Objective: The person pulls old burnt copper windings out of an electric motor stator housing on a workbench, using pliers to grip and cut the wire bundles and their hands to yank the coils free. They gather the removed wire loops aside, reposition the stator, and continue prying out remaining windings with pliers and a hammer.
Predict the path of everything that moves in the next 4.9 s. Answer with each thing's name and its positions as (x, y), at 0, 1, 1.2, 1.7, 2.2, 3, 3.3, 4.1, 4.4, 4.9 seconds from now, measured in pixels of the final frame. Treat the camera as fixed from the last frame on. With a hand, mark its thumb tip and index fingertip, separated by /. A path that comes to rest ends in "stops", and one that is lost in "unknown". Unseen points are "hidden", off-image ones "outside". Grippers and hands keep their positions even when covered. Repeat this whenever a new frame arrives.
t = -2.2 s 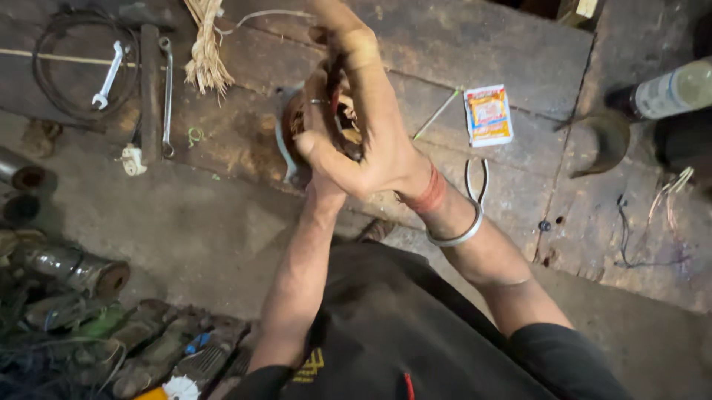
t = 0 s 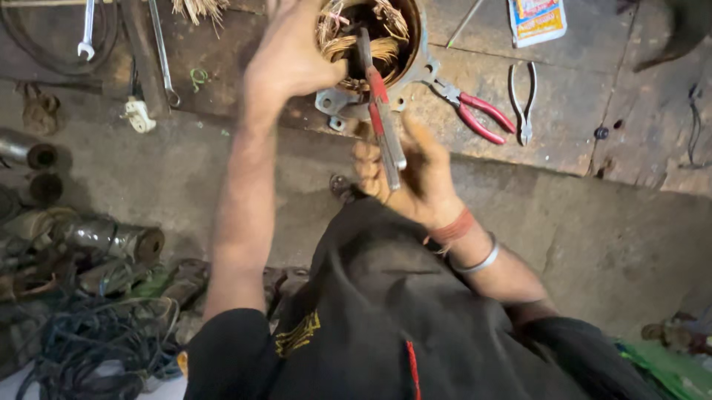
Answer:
motor stator housing with copper windings: hidden (353, 43) (355, 44) (371, 46) (376, 59) (362, 54) (362, 47) (371, 55) (372, 60) (355, 59)
large red-handled cable cutters: (377, 94) (350, 100) (355, 94) (413, 114) (584, 152) (549, 96) stops
right hand: (415, 109)/(363, 122) (368, 185)/(380, 182) (378, 173)/(380, 170) (428, 217)/(430, 199) (534, 163)/(538, 176) (531, 101)/(541, 104) (386, 87)/outside (404, 40)/outside (449, 41)/(465, 4) (468, 63)/(473, 56)

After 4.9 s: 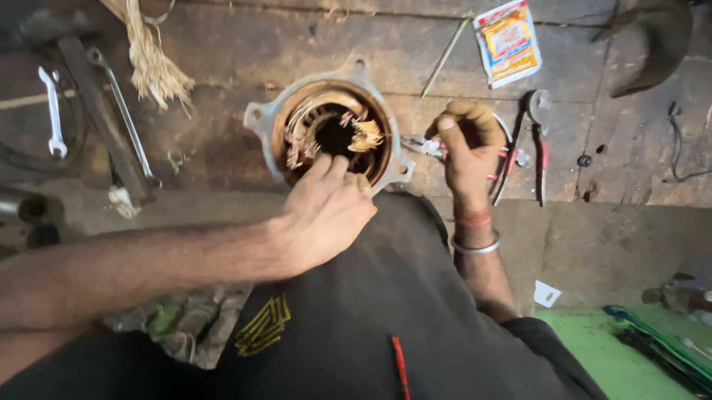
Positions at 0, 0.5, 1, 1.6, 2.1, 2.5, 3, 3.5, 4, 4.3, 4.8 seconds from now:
large red-handled cable cutters: (531, 136) (531, 136) (531, 136) (531, 136) (531, 136) (531, 136) (531, 136) (531, 136) (528, 137) (562, 140) (560, 166)
left hand: (354, 217)/(347, 199) (362, 208)/(359, 174) (343, 195)/(340, 176) (344, 164)/(345, 147) (355, 159)/(361, 132) (334, 151)/(334, 110) (348, 156)/(351, 122) (336, 144)/(332, 118) (332, 160)/(326, 154) (329, 155)/(324, 147) (322, 160)/(305, 173)
right hand: (444, 122)/(449, 114) (365, 144)/(372, 137) (357, 164)/(340, 84) (376, 149)/(296, 76) (392, 154)/(302, 65) (379, 155)/(300, 62) (373, 148)/(310, 71) (461, 63)/(477, 32) (496, 179)/(514, 173) (602, 166)/(603, 168) (578, 142)/(584, 152)

